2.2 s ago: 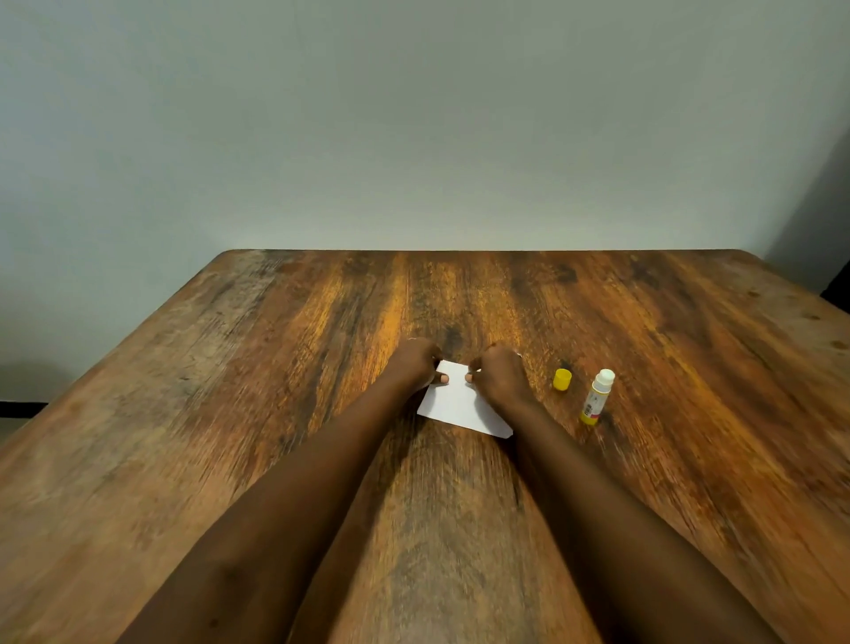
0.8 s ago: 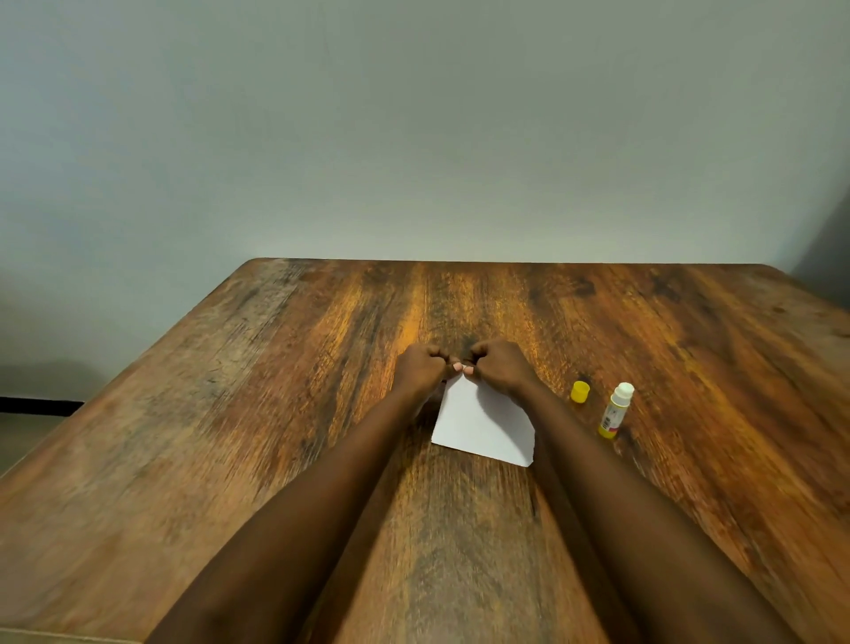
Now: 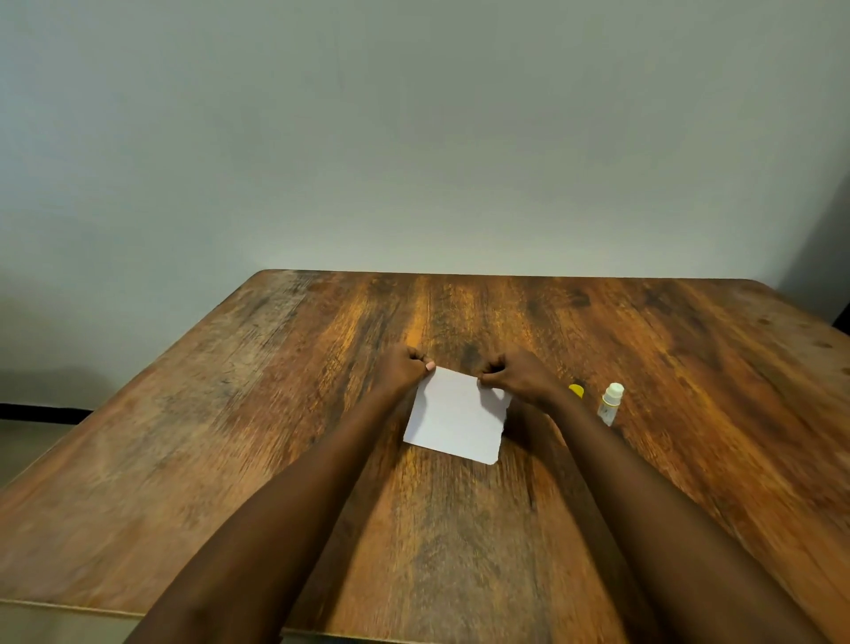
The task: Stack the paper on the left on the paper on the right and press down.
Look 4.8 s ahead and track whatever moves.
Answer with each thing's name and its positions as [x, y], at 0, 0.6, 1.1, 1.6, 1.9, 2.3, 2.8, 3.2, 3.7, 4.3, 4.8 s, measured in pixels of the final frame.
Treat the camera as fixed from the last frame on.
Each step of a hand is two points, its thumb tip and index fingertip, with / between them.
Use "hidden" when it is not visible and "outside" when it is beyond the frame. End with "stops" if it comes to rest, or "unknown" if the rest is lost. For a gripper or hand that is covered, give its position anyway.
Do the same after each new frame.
white paper sheets stuck together: [460, 416] [453, 418] [447, 410] [436, 412] [442, 412] [435, 411] [448, 417] [442, 410] [436, 403] [440, 413] [442, 416]
left hand: [428, 361]/[429, 370] [457, 371]/[453, 375] [436, 368]/[440, 376] [458, 358]/[457, 368] [450, 357]/[456, 365] [441, 355]/[446, 358] [454, 358]/[455, 367] [438, 346]/[442, 354] [410, 343]/[411, 345] [466, 349]/[465, 346] [446, 356]/[457, 360]
right hand: [479, 379]/[479, 383] [478, 379]/[480, 386] [483, 368]/[483, 375] [470, 372]/[473, 377] [469, 376]/[471, 383] [473, 389]/[477, 398] [462, 364]/[459, 369] [467, 379]/[469, 391] [482, 382]/[480, 390] [471, 365]/[469, 366] [468, 366]/[488, 351]

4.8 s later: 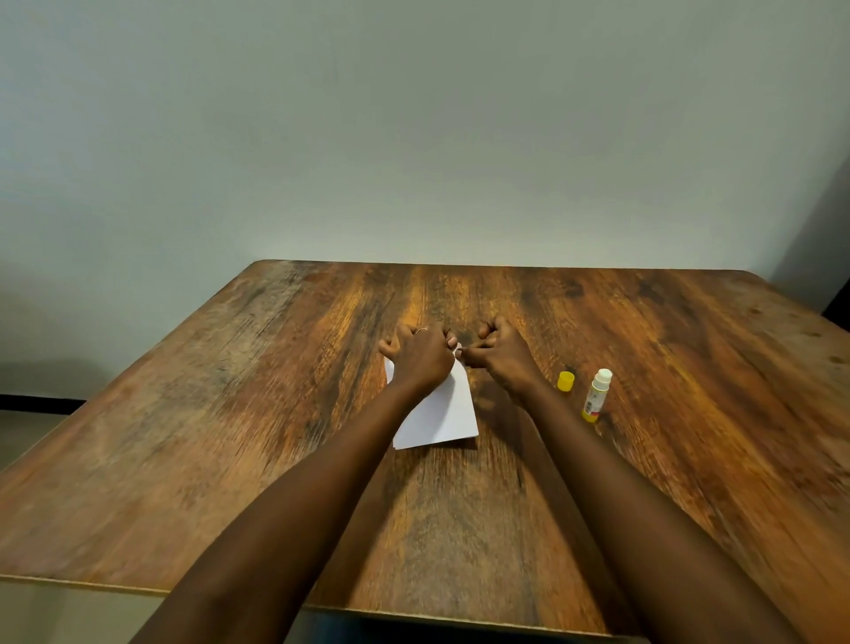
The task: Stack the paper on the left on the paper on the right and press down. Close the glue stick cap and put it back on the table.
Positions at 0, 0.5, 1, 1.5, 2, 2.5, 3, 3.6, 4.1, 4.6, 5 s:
white paper sheets stuck together: [434, 401] [422, 393] [417, 382] [424, 397] [432, 395] [431, 366] [433, 368] [433, 391] [435, 402] [442, 400] [442, 400]
white and yellow glue stick: [598, 396] [598, 396] [598, 396] [598, 396] [598, 396] [598, 396] [598, 396] [598, 396] [598, 396] [598, 396] [570, 373]
left hand: [439, 343]/[449, 346] [417, 337]/[430, 338] [389, 327]/[395, 331] [454, 340]/[451, 341] [454, 331]/[450, 351] [438, 308]/[437, 336] [401, 313]/[403, 329] [408, 375]/[400, 361] [423, 374]/[407, 354] [515, 386]/[508, 374] [535, 373]/[531, 363]
right hand: [461, 352]/[480, 337] [455, 387]/[475, 366] [469, 378]/[491, 362] [466, 363]/[486, 343] [465, 359]/[487, 338] [462, 383]/[482, 363] [461, 370]/[459, 372] [461, 384]/[466, 397] [494, 392]/[493, 406] [579, 405]/[620, 407] [557, 384]/[566, 376]

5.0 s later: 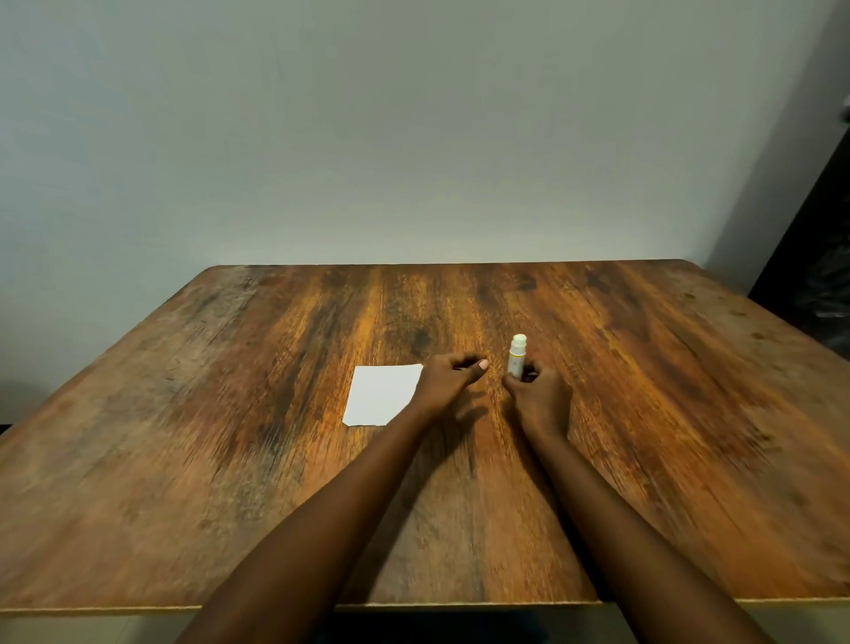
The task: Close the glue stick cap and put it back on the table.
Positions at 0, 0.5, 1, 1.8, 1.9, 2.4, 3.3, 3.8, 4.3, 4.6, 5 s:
white and yellow glue stick: [515, 360] [441, 335] [424, 335] [425, 327] [429, 322] [420, 324] [424, 325] [415, 326] stops
left hand: [482, 362]/[480, 353] [436, 336]/[455, 335] [420, 339]/[433, 342] [421, 327]/[426, 326] [427, 323]/[429, 323] [418, 322]/[418, 323] [423, 319]/[418, 316] [413, 319]/[409, 319] stops
right hand: [505, 372]/[514, 364] [440, 352]/[432, 357] [417, 364]/[420, 369] [409, 356]/[425, 361] [406, 349]/[431, 349] [416, 350]/[423, 354] [408, 350]/[432, 351] [410, 356]/[416, 359] [411, 352]/[410, 357] [403, 348]/[417, 352] [406, 359]/[411, 361]

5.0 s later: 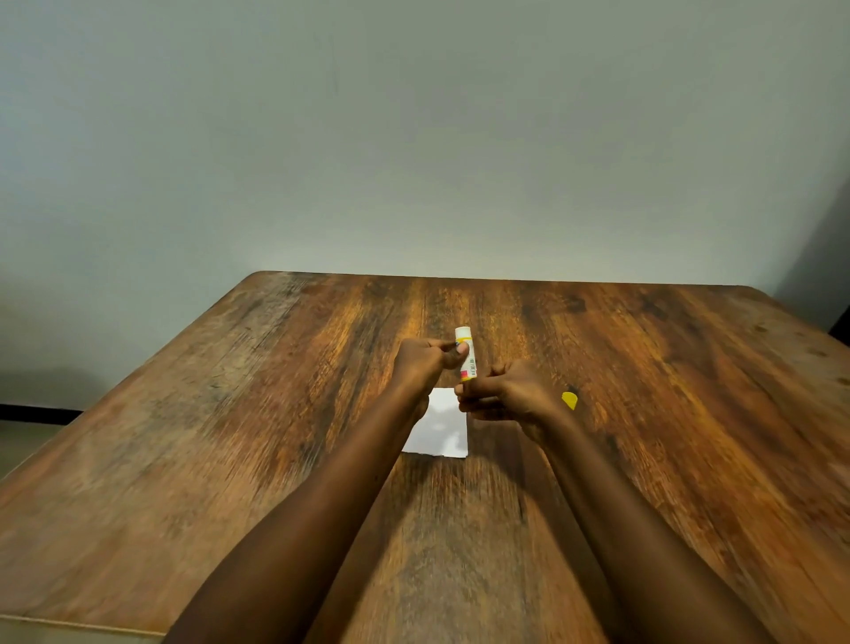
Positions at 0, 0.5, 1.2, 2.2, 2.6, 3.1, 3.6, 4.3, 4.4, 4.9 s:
white and yellow glue stick: [466, 356] [466, 353] [473, 357] [475, 371] [482, 389] [490, 391] [489, 390] [491, 390] [496, 384] [544, 393]
yellow glue stick cap: [570, 400] [570, 400] [570, 400] hidden hidden [523, 354] [505, 367] [503, 370] [508, 364] [559, 376]
left hand: [462, 349]/[456, 345] [462, 345]/[457, 346] [472, 348]/[462, 347] [478, 364]/[472, 359] [476, 379]/[484, 380] [491, 377]/[502, 380] [483, 375]/[495, 389] [483, 371]/[499, 390] [489, 367]/[503, 383] [473, 414]/[459, 392]
right hand: [457, 388]/[462, 391] [465, 385]/[458, 389] [465, 387]/[465, 389] [498, 397]/[508, 377] [565, 396]/[555, 409] [522, 357]/[515, 335] [508, 370]/[502, 358] [504, 372]/[501, 362] [507, 371]/[503, 360] [549, 382]/[552, 372]

